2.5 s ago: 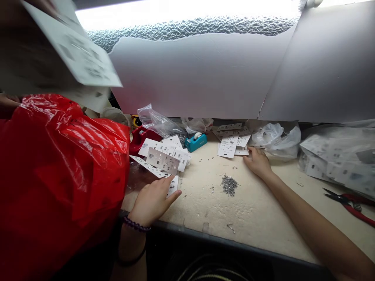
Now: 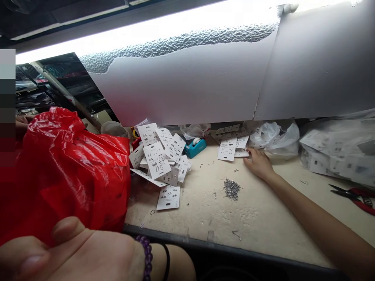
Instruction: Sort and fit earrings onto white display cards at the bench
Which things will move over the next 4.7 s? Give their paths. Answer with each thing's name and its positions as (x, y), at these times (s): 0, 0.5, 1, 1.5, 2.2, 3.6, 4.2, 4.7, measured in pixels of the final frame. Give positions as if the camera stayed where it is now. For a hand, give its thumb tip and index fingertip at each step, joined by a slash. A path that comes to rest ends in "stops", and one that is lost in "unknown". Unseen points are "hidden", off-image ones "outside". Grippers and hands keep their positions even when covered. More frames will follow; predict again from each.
white earring card: hidden hidden (172, 154) (172, 154) (175, 152) (221, 166) (220, 160) (208, 158)
right hand: (245, 157)/(247, 149) (245, 158)/(247, 149) (245, 157)/(247, 150) (248, 155)/(247, 151) (250, 154)/(247, 152) (230, 163)/(230, 159) (224, 153)/(221, 151) (206, 157)/(205, 151)

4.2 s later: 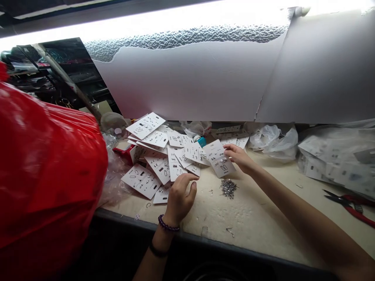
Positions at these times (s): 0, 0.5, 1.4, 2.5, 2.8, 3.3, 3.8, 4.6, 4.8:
white earring card: (219, 158) (207, 156) (196, 161) (196, 161) (196, 161) (196, 161) (196, 161) hidden hidden
stack of white earring cards: (146, 129) (146, 129) (146, 129) (186, 157) (194, 174) (212, 152) (222, 138) (213, 133) (213, 133)
small bunch of white earring cards: hidden hidden hidden hidden hidden hidden (174, 162) (193, 156) (200, 157)
left hand: (194, 183)/(199, 181) (188, 186)/(192, 180) (142, 144)/(145, 135) (160, 158)/(169, 151) (170, 176)/(182, 173) (172, 172)/(182, 159) (152, 174)/(159, 160) (188, 181)/(196, 158) (192, 179)/(200, 160)
right hand: (224, 152)/(221, 149) (205, 155)/(204, 149) unknown

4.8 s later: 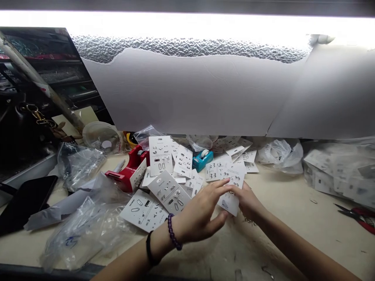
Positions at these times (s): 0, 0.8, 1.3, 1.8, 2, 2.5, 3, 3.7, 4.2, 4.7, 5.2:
small bunch of white earring cards: (227, 181) (234, 147) (233, 145) (234, 152) (231, 152) hidden hidden hidden hidden hidden hidden
white earring card: (138, 175) (138, 175) (136, 172) (131, 169) (150, 170) (226, 158) (226, 146) hidden hidden hidden hidden
white earring card: (161, 155) (161, 155) (161, 155) (161, 155) (161, 155) (161, 155) (163, 155) (221, 150) (220, 150) (224, 149) (236, 171)
left hand: (224, 213)/(233, 188) (162, 174)/(164, 170) (141, 173)/(135, 162) (131, 174)/(133, 166) (149, 188)/(155, 181) (188, 190)/(190, 171) (159, 154)/(149, 140) (214, 207)/(222, 197) (211, 211)/(212, 207) (212, 204)/(212, 206) (218, 170)/(218, 172)
right hand: (225, 182)/(223, 175) (236, 149)/(237, 145) (227, 142)/(228, 139) (231, 150)/(229, 145) (226, 160)/(219, 160) (230, 169)/(229, 172) (231, 144)/(232, 145) (226, 157)/(230, 161) (222, 148)/(220, 151) (234, 157)/(232, 161) (255, 178)/(251, 184)

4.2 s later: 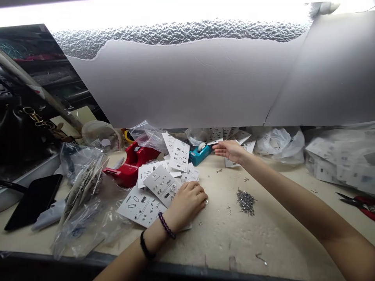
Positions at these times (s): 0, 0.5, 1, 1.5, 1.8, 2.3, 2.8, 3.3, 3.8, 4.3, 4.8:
white earring card: (216, 143) (220, 142) (232, 164) (253, 158) (229, 155) (230, 144) stops
left hand: (206, 203)/(207, 199) (206, 197)/(206, 199) (211, 163)/(212, 165) (215, 175)/(217, 178) (255, 245)/(240, 234) (236, 207)/(236, 202) (230, 200)/(233, 189) (222, 195)/(226, 189) (221, 191)/(225, 187) (180, 160)/(169, 148) (170, 151)/(159, 138)
right hand: (218, 141)/(215, 144) (229, 150)/(227, 154) (250, 169)/(246, 176) (264, 168)/(259, 165) (243, 162)/(243, 165) (227, 154)/(224, 151) (235, 187)/(231, 185) (256, 177)/(252, 175) (248, 178)/(246, 180) (253, 168)/(251, 168) (256, 168)/(253, 165)

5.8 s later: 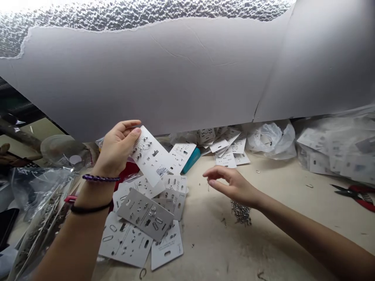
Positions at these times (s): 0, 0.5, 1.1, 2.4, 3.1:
white earring card: (151, 155) (191, 170) (213, 184) (217, 179) (201, 174)
left hand: (143, 130)/(142, 124) (178, 148)/(184, 140) (197, 158)/(203, 157) (215, 204)/(212, 184) (196, 184)/(196, 180)
right hand: (212, 184)/(204, 179) (217, 184)/(215, 186) (229, 182)/(225, 180) (218, 199)/(219, 198) (235, 174)/(233, 174)

